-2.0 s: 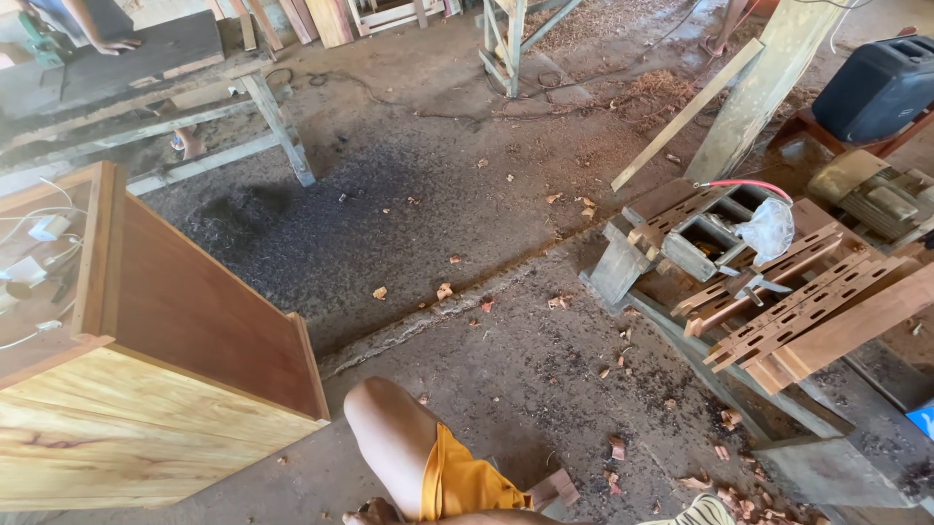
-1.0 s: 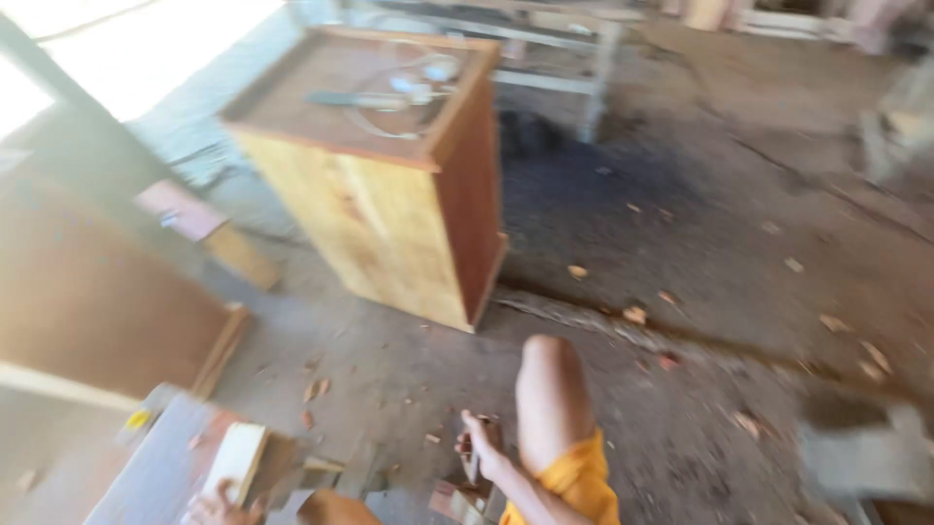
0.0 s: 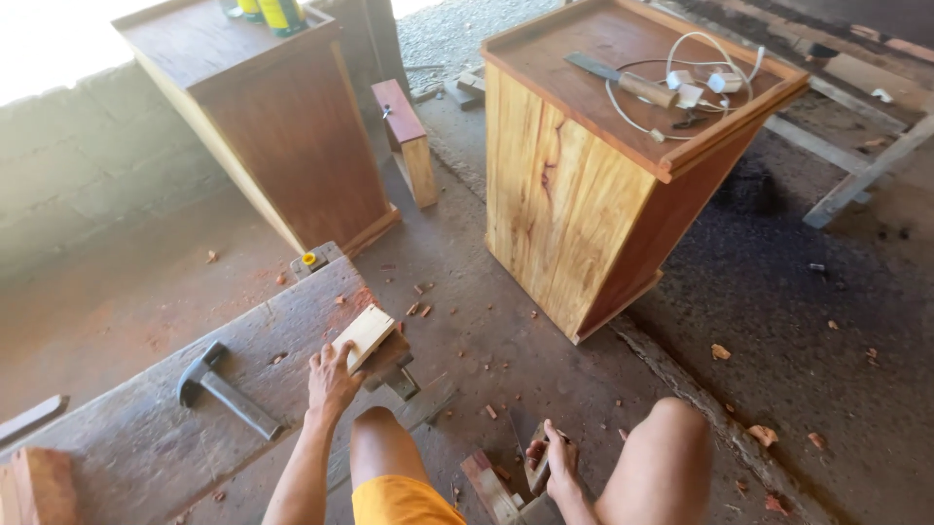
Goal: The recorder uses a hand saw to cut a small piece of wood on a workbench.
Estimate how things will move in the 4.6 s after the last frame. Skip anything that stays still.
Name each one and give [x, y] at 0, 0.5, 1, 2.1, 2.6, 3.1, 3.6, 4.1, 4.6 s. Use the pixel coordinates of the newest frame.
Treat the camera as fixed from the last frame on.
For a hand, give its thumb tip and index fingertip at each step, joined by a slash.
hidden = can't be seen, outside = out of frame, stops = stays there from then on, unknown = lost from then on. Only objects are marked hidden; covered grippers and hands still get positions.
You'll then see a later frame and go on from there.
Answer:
hand saw with wooden handle: [531, 449] [526, 446] [532, 450] [517, 441] [517, 422] [460, 352] [412, 341] [405, 343] [407, 335]
left hand: [367, 373]/[350, 341] [390, 366]/[374, 351] [366, 362]/[355, 334] [352, 359]/[340, 326] [362, 359]/[337, 324] [376, 325]/[345, 306] [366, 303]/[358, 300] [366, 302]/[363, 303] [370, 302]/[367, 308]
right hand: [549, 420]/[540, 429] [547, 418]/[536, 434] [559, 431]/[547, 448] [536, 427]/[525, 441] [538, 426]/[537, 415] [510, 422]/[507, 380] [456, 403]/[458, 372] [442, 398]/[445, 367] [444, 389]/[446, 362]

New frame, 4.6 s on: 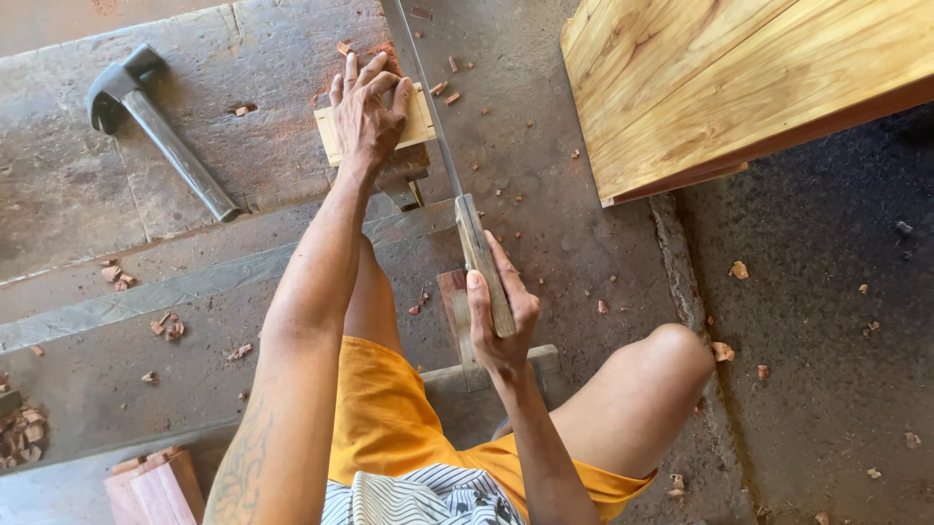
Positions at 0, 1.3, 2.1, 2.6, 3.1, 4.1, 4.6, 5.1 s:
hand saw with wooden handle: [454, 178] [454, 206] [452, 196] [461, 233] [470, 273] [468, 262] [445, 155] [457, 187]
left hand: [408, 84]/[401, 89] [410, 89]/[401, 92] [410, 91]/[402, 93] [411, 94]/[402, 95] [410, 95]/[401, 96] [394, 82]/[386, 102] [397, 85]/[391, 103] [400, 87]/[392, 108]
right hand: [480, 274]/[493, 235] [486, 313]/[495, 275] [482, 295]/[490, 256] [498, 345]/[503, 309] [509, 405]/[515, 368] [511, 403]/[519, 355] [472, 247]/[482, 212] [484, 291]/[495, 252]

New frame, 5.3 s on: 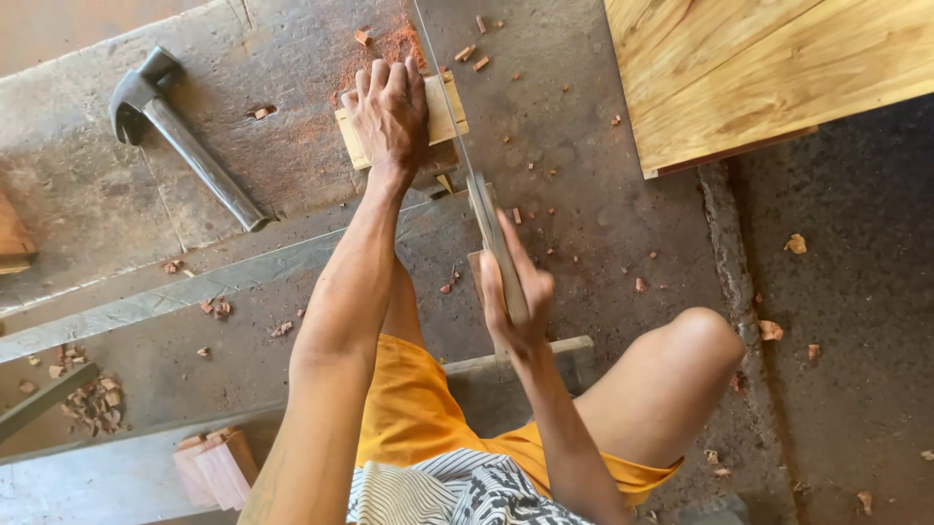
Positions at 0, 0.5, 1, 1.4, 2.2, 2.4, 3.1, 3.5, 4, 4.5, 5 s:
hand saw with wooden handle: [466, 153] [465, 166] [498, 271] [485, 228] [505, 293] [465, 165] [453, 131] [497, 263] [507, 298] [486, 227] [464, 152]
right hand: [491, 258]/[504, 215] [492, 266]/[503, 224] [531, 401]/[544, 365] [516, 349]/[530, 308] [548, 435]/[562, 394] [492, 255]/[507, 214] [482, 223]/[493, 182] [525, 378]/[537, 340] [544, 436]/[559, 393] [513, 349]/[529, 306] [486, 253]/[497, 211]

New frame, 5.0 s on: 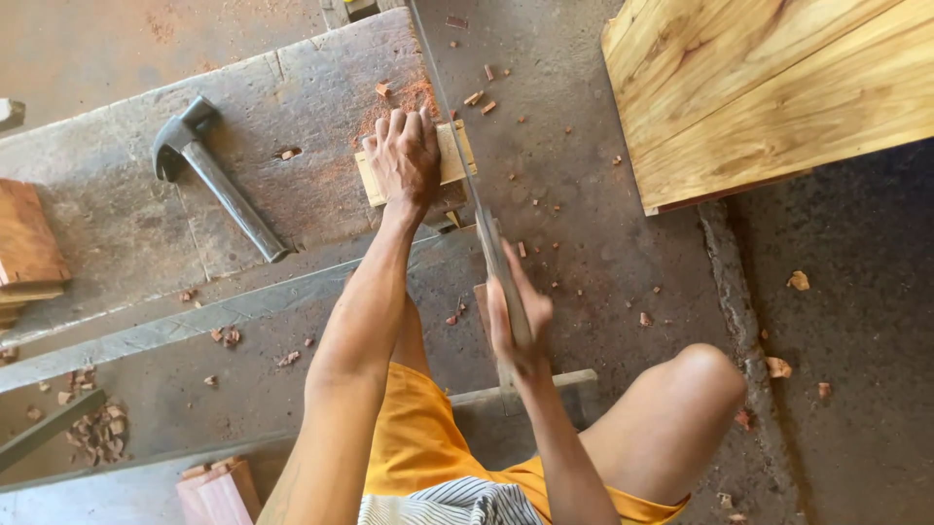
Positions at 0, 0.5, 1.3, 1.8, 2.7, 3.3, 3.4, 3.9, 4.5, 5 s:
hand saw with wooden handle: [474, 190] [464, 160] [487, 233] [461, 146] [520, 340] [519, 338] [513, 310] [518, 325] [520, 318] [515, 309]
right hand: [496, 285]/[506, 245] [488, 259]/[499, 219] [513, 343]/[523, 300] [482, 234]/[495, 196] [545, 430]/[556, 391] [536, 400]/[547, 358] [533, 394]/[545, 351] [546, 425]/[560, 389] [551, 437]/[563, 396] [545, 439]/[558, 397]

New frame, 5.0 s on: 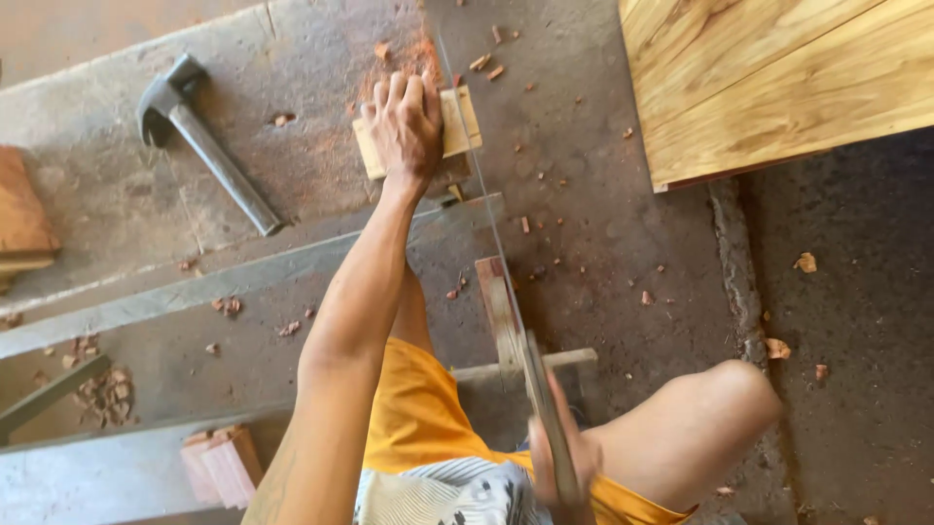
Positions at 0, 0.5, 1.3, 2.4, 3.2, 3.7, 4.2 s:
hand saw with wooden handle: [515, 292] [484, 177] [522, 305] [529, 301] [502, 213] [481, 127] [474, 92]
right hand: [542, 426]/[557, 385] [508, 293]/[519, 248] [560, 443]/[573, 396] [563, 445]/[581, 400] [523, 332]/[545, 290] [496, 233]/[515, 187] [485, 172]/[506, 127]

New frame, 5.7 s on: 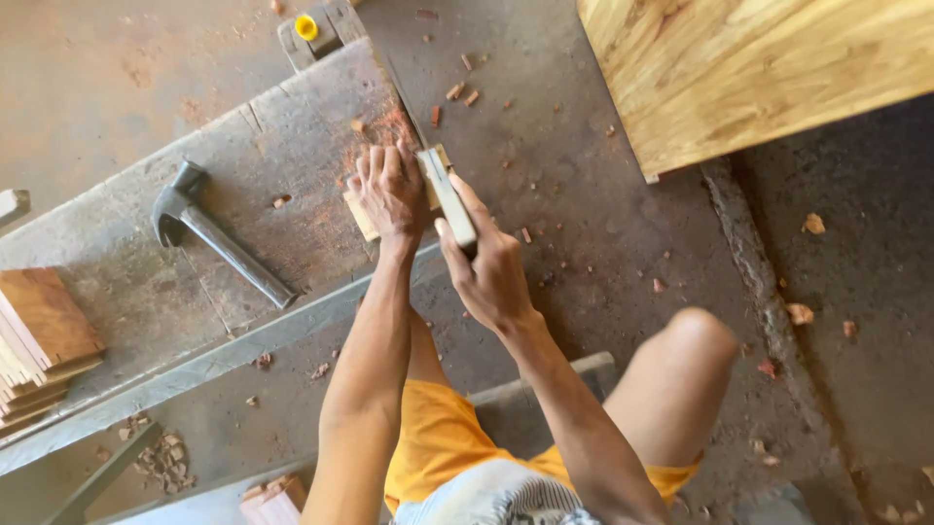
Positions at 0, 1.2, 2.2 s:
hand saw with wooden handle: [428, 152] [425, 158] [477, 247]
right hand: [449, 233]/[461, 183] [447, 237]/[461, 184] [506, 343]/[516, 299]

